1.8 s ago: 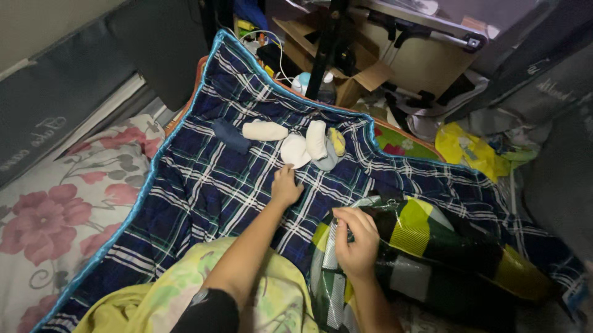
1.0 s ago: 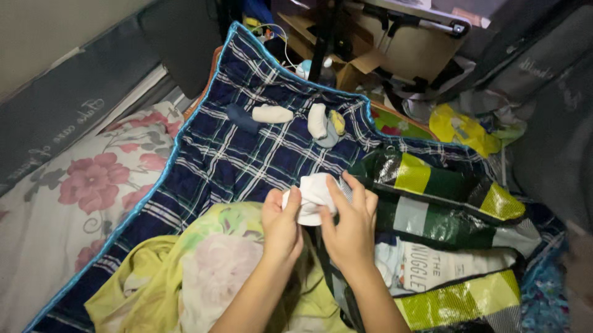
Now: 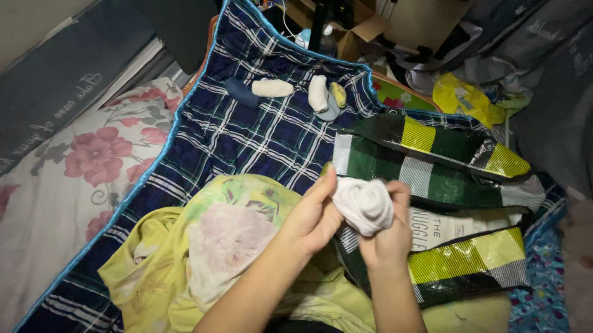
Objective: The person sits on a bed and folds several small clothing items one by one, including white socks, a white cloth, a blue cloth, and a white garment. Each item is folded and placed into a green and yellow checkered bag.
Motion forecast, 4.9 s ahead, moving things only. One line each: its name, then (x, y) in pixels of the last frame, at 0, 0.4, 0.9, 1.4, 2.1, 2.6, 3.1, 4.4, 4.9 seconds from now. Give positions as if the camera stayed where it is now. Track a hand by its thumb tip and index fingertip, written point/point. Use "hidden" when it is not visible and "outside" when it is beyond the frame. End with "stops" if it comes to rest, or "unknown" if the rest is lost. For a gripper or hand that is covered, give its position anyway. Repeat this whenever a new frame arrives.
white pair of socks: (364, 204) (367, 196) (380, 194) (380, 216) (327, 196) (321, 192) (320, 194) (325, 202) (333, 206)
left hand: (329, 171)/(348, 169) (333, 181)/(325, 179) (283, 154)/(286, 147) (321, 192)/(319, 160) (289, 162)/(310, 167) (273, 159)/(291, 162) (275, 158)/(293, 160) (298, 188)/(283, 174) (297, 189)/(284, 176)
right hand: (384, 195)/(386, 190) (413, 199)/(398, 187) (475, 205)/(442, 183) (464, 212)/(445, 192) (371, 229)/(373, 225) (381, 204)/(375, 207) (364, 223)/(363, 222) (380, 224)/(371, 216) (375, 220)/(381, 208)

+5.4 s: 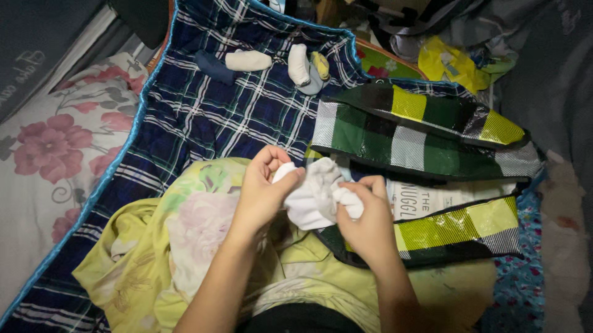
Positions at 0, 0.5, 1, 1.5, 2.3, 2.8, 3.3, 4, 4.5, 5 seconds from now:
white pair of socks: (317, 192) (314, 193) (325, 186) (328, 186) (351, 187) (342, 213) (371, 230) (384, 227) (417, 206) (371, 208)
green and yellow checkered bag: (420, 171) (420, 171) (420, 171) (420, 171) (420, 171) (420, 171) (420, 171) (417, 176) (416, 175) (407, 176)
left hand: (303, 171)/(290, 162) (294, 166)/(284, 160) (311, 170)/(315, 166) (324, 197)/(328, 165) (330, 206)/(339, 165) (330, 190)/(331, 176) (362, 230)/(362, 186) (372, 219)/(360, 203) (399, 266)/(365, 236) (394, 265)/(363, 232)
right hand: (341, 206)/(342, 186) (331, 203)/(334, 195) (336, 194)/(344, 179) (322, 196)/(335, 190) (381, 195)/(365, 172) (370, 194)/(366, 183) (414, 220)/(413, 217) (385, 232)/(398, 209) (422, 207)/(434, 192) (376, 201)/(375, 188)

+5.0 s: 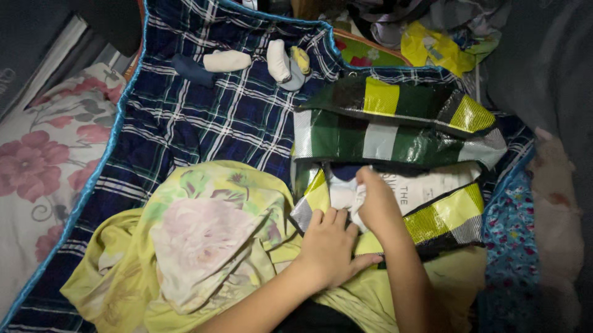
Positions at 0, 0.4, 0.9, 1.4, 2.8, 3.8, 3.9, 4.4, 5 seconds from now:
white pair of socks: (358, 202) (361, 203) (384, 209) stops
blue underwear: (193, 70) (193, 70) (193, 70) (193, 70) (215, 115) (355, 187) (355, 192) (347, 233) (354, 234)
green and yellow checkered bag: (394, 165) (397, 165) (399, 143) stops
left hand: (382, 259)/(351, 227) (366, 235)/(353, 224) (290, 183)/(297, 184) (156, 133)/(167, 126) (200, 114)/(198, 107) (326, 228)/(323, 170) (322, 214)/(338, 175) (297, 200)/(347, 219) (326, 240)/(356, 234)
right hand: (362, 194)/(360, 181) (369, 185)/(380, 185) (299, 165)/(299, 167) (208, 120)/(209, 117) (196, 145)/(195, 139) (368, 230)/(360, 224) (376, 225)/(361, 219) (408, 204)/(386, 200) (387, 248)/(385, 226)

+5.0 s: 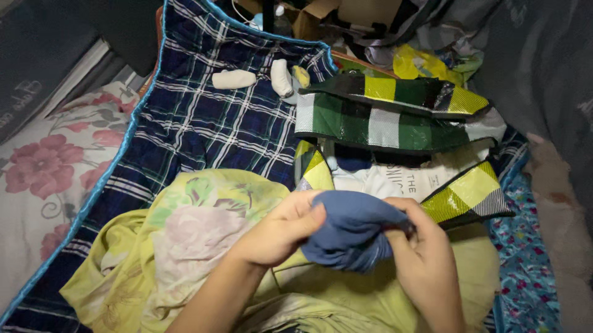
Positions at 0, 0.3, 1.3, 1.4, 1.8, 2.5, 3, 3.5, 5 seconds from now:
blue underwear: (352, 229) (375, 243) (375, 220) (376, 216) (374, 202) (342, 237) (346, 191) outside (366, 111)
left hand: (326, 209)/(352, 210) (327, 245)/(353, 217) (320, 200)/(314, 183) (308, 184)/(295, 162) (284, 160)/(274, 152) (203, 193)/(237, 157) (221, 131)/(240, 118) outside (276, 141)/(273, 125)
right hand: (382, 232)/(379, 212) (419, 213)/(409, 199) (480, 253)/(436, 216) (508, 251)/(460, 222) (463, 209)/(470, 208) (483, 258)/(477, 254) (510, 215)/(495, 198) (559, 28)/outside (441, 168)/(455, 142)

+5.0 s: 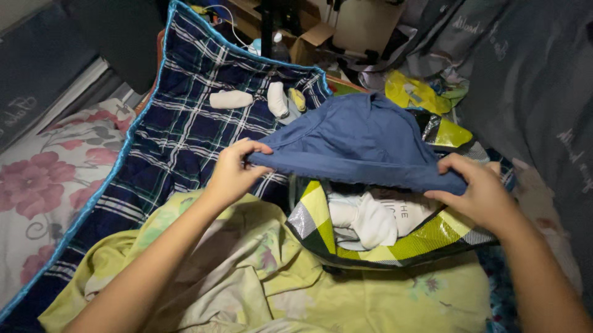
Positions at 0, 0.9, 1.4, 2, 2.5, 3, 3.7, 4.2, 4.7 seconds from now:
blue underwear: (357, 143) (347, 145) (341, 149) (343, 143) (344, 154) (365, 192) (344, 228) (341, 262) (354, 266)
left hand: (269, 170)/(267, 155) (263, 156)/(275, 155) (274, 151)/(271, 144) (342, 161)/(348, 143) (338, 178)/(339, 164) (339, 208)/(343, 173) (339, 205)/(365, 213) (323, 221)/(339, 221) (364, 284)/(366, 256)
right hand: (429, 198)/(442, 173) (436, 185)/(404, 173) (404, 183)/(406, 176) (394, 184)/(401, 159) (363, 185)/(363, 175) (368, 171)/(380, 158) (325, 270)/(324, 251) (350, 304)/(351, 286) (398, 291)/(382, 279)

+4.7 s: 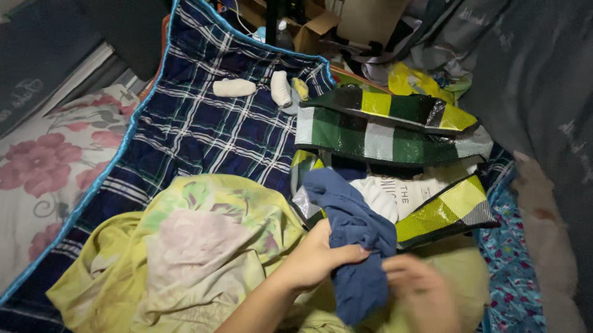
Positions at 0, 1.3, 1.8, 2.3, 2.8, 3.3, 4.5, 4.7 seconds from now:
blue underwear: (355, 239) (330, 220) (337, 227) (374, 228) (373, 225) (359, 231) (337, 258) (313, 243)
left hand: (364, 255)/(367, 229) (302, 211)/(322, 194) (311, 207)/(320, 176) (312, 210)/(315, 185) (332, 223)/(346, 217) (354, 238)/(358, 211) (291, 207)/(330, 219) (261, 206)/(304, 212)
right hand: (397, 266)/(381, 255) (327, 268)/(319, 264) (372, 240)/(382, 225) (354, 245)/(393, 212) (409, 235)/(393, 211) (358, 257)/(374, 234) (385, 219)/(376, 222) (334, 265)/(364, 227)

